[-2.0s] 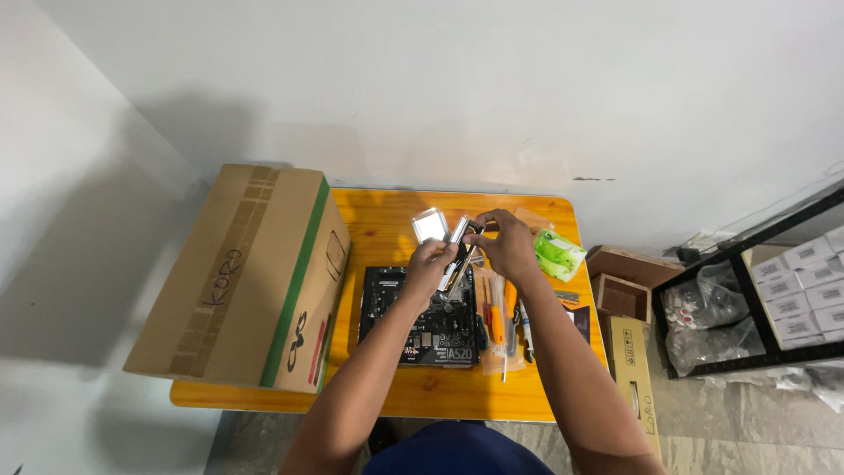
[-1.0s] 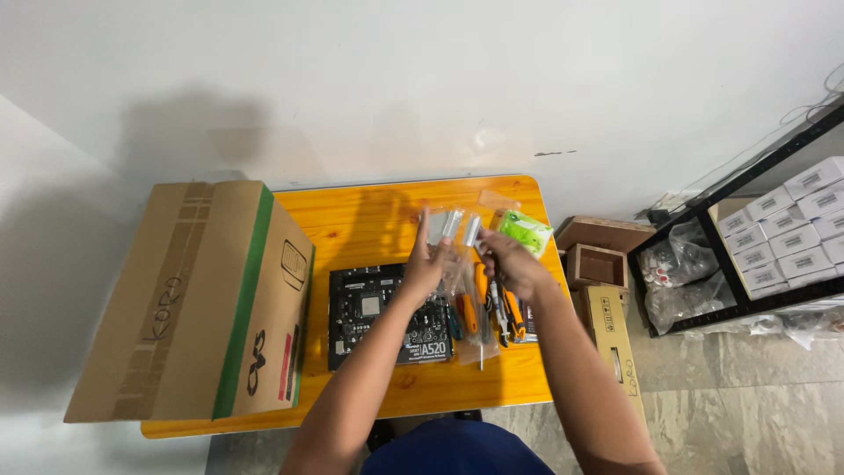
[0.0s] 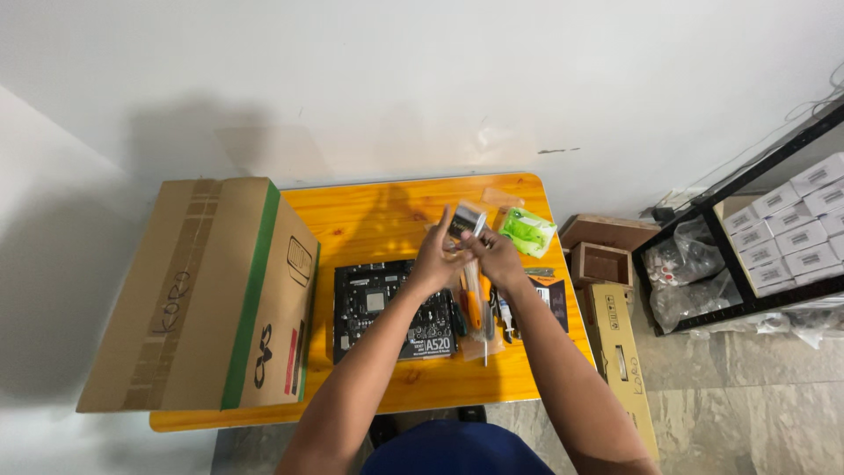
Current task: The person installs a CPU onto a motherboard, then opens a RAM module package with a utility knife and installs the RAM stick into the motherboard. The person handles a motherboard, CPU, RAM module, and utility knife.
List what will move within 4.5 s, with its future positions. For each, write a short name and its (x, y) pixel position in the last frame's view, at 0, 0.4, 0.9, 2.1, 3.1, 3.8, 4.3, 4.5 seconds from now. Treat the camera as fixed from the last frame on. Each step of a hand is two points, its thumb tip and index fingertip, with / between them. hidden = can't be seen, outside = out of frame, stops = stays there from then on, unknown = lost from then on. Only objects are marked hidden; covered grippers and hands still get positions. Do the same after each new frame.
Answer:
black RAM stick: hidden hidden hidden (402, 246) (391, 276) stops
clear plastic RAM package: (463, 235) (483, 245) (493, 261) (507, 269) stops
left hand: (470, 252)/(446, 211) (472, 253)/(470, 241) (471, 283)/(450, 264) (382, 242)/(383, 241) (366, 275)/(368, 273) (367, 276)/(361, 274) (371, 279)/(362, 265) (378, 268)/(378, 266)
right hand: (466, 232)/(462, 245) (499, 223)/(500, 233) (484, 248)/(488, 257) (422, 245)/(423, 241) (415, 272)/(413, 266) (420, 271)/(419, 265) (415, 269)/(414, 264) (411, 269)/(410, 263)

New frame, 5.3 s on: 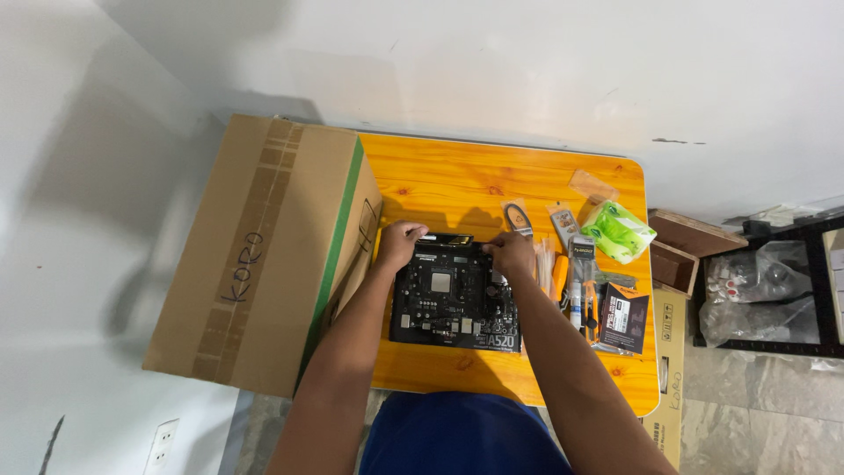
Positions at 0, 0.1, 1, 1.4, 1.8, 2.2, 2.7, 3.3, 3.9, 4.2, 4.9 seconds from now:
right hand: (482, 248)/(492, 243) (483, 246)/(492, 241) (474, 242)/(469, 238) stops

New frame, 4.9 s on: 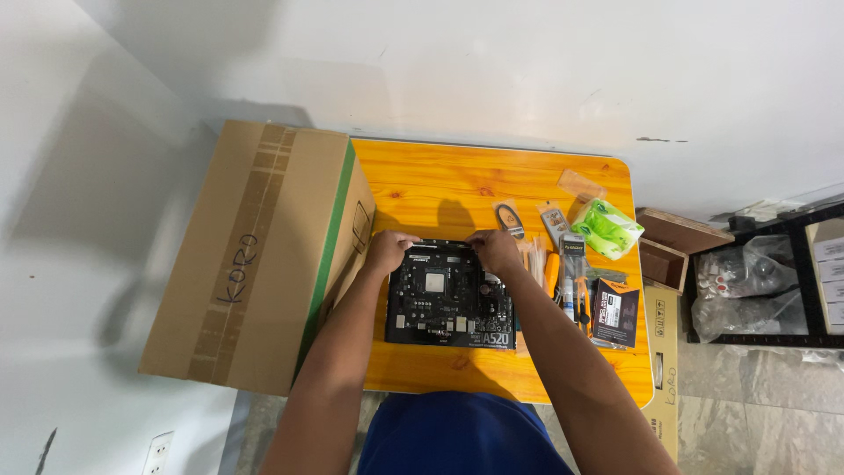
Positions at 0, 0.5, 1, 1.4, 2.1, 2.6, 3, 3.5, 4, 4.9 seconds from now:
left hand: (412, 241)/(418, 240) (415, 241)/(412, 232) (425, 243)/(394, 241) (424, 248)/(394, 247) (424, 246)/(395, 247) (422, 249)/(399, 245) (422, 252)/(401, 248) (419, 239)/(408, 255) (423, 247)/(406, 252) (408, 239)/(398, 219)
right hand: (473, 242)/(468, 238) (472, 243)/(470, 237) (460, 248)/(516, 237) (462, 252)/(521, 240) (461, 251)/(511, 234) (464, 256)/(515, 239) (463, 257)/(513, 239) (471, 242)/(505, 242) (460, 255)/(489, 236) (474, 252)/(497, 235)

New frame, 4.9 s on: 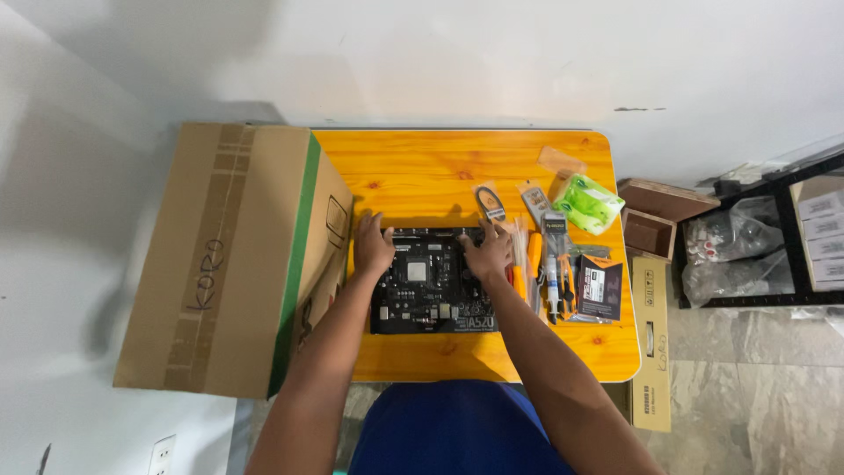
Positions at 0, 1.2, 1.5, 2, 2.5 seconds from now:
left hand: (393, 227)/(381, 209) (405, 248)/(417, 233) (411, 241)/(426, 229) (444, 231)/(452, 221) (432, 237)/(437, 226)
right hand: (460, 236)/(483, 217) (410, 285)/(413, 263) (425, 266)/(424, 254) (549, 245)/(555, 238) (522, 255)/(556, 242)

